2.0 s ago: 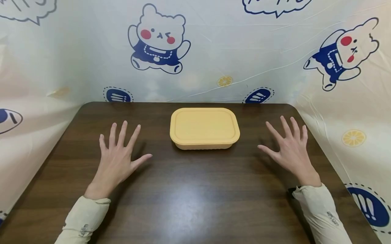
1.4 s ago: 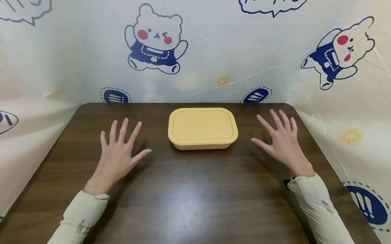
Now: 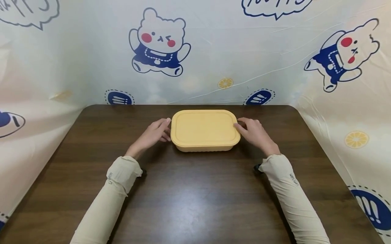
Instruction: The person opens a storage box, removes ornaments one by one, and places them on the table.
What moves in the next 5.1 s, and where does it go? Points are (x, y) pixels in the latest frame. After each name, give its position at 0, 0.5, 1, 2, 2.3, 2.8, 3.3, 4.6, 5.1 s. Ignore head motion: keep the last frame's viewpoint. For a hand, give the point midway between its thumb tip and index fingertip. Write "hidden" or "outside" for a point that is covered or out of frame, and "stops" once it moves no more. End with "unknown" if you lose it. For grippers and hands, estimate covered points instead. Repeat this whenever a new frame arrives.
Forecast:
yellow box lid: (205, 127) (203, 127) (202, 126) (203, 122) (204, 122) (205, 124) (206, 136) (202, 172) (203, 175)
left hand: (165, 121) (166, 123) (166, 124) (167, 120) (167, 119) (167, 121) (167, 134) (162, 172) (166, 173)
right hand: (230, 122) (227, 122) (226, 121) (229, 117) (230, 117) (232, 119) (234, 130) (232, 172) (230, 173)

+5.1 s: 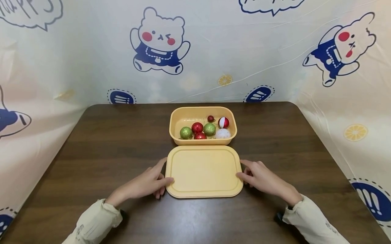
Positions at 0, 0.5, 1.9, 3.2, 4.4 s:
white ball ornament: (223, 135) (223, 135) (223, 135) (218, 131) (229, 121)
left hand: (167, 169) (169, 165) (170, 124) stops
right hand: (231, 168) (229, 165) (215, 128) (209, 128) (222, 116)

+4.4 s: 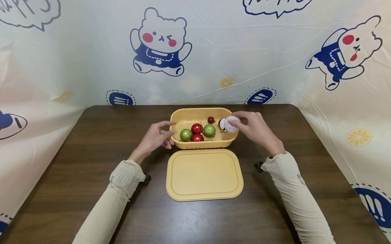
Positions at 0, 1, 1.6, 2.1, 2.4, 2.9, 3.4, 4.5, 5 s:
white ball ornament: (232, 124) (250, 126) (250, 129) (245, 128) (241, 131) stops
right hand: (224, 119) (244, 121) (242, 122) (242, 121) (240, 119) (230, 117) (214, 120) (213, 128) (211, 127)

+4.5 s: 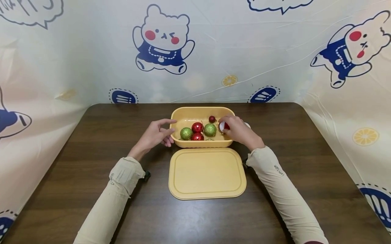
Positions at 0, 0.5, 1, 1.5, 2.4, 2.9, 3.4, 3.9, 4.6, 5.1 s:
red and white ball ornament: (224, 127) (224, 126) (228, 120) (237, 116) (258, 120) (260, 130) (258, 132) stops
right hand: (216, 127) (214, 125) (219, 120) (228, 115) (250, 118) (252, 129) (250, 130) (250, 129) (251, 124) (241, 118)

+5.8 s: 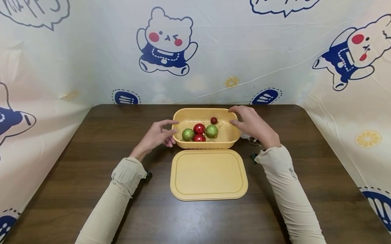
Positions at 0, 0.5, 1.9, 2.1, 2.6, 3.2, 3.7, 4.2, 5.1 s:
green glitter ball ornament: (211, 131) (211, 131) (211, 132) (211, 132) (211, 132) (214, 127) (221, 122) (227, 124) (248, 124)
right hand: (224, 116) (211, 124) (204, 130) (204, 130) (204, 130) (207, 126) (214, 123) (219, 123) (241, 125)

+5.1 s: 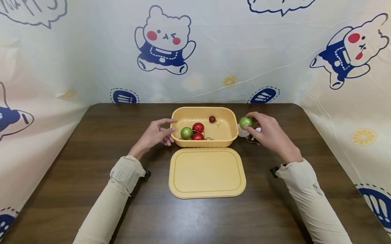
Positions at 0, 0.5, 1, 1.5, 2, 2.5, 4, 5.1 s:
green glitter ball ornament: (246, 123) (264, 126) (271, 134) stops
right hand: (239, 123) (259, 126) (266, 133) (264, 134) (264, 134) (265, 132) (201, 121) (194, 127)

